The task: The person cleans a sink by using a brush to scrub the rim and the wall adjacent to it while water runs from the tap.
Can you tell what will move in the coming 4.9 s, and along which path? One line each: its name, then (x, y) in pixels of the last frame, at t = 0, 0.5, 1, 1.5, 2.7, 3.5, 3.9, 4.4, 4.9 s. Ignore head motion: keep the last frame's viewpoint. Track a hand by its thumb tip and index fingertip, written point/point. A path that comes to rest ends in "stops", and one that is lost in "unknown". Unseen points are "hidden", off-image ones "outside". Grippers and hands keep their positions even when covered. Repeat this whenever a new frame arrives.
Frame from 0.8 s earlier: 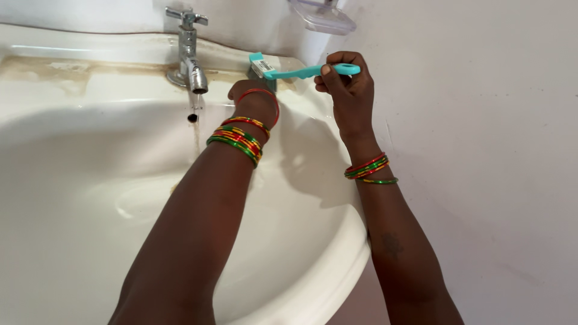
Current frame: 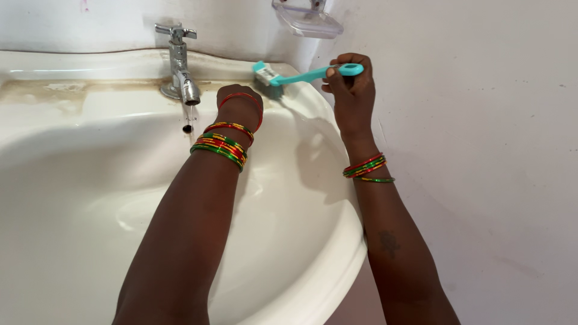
turquoise scrub brush: (305, 77) (306, 76) (311, 78) (314, 78) (329, 85) (328, 83) (300, 78) (287, 77) (278, 77)
left hand: (244, 122)/(244, 117) (244, 120)/(243, 115) (234, 120)/(234, 112) (231, 119)/(235, 116) (234, 119)/(236, 115) (232, 119)/(237, 115) (234, 118)/(237, 113) (250, 124)/(246, 106) (235, 102)/(230, 88)
right hand: (330, 67)/(339, 60) (338, 61)/(345, 55) (343, 58)/(350, 58) (346, 59)/(353, 57) (362, 63)/(372, 60) (358, 63)/(369, 56) (334, 59)/(341, 55) (319, 62)/(325, 59) (310, 66)/(315, 61)

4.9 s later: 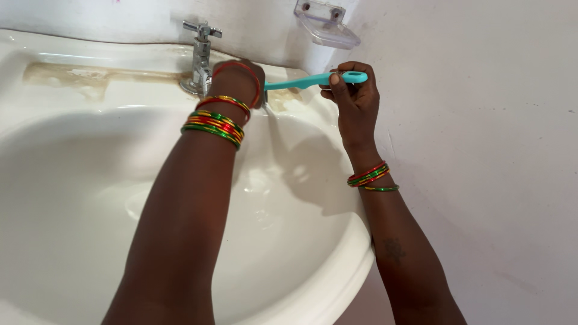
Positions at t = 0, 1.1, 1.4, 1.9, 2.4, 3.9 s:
left hand: (252, 104)/(248, 90) (202, 36)/(201, 23) (205, 34)/(203, 23) (208, 36)/(211, 28) (198, 30)/(203, 15) (191, 45)/(205, 17)
right hand: (334, 75)/(339, 70) (336, 70)/(340, 66) (337, 69)/(342, 65) (337, 68)/(342, 64) stops

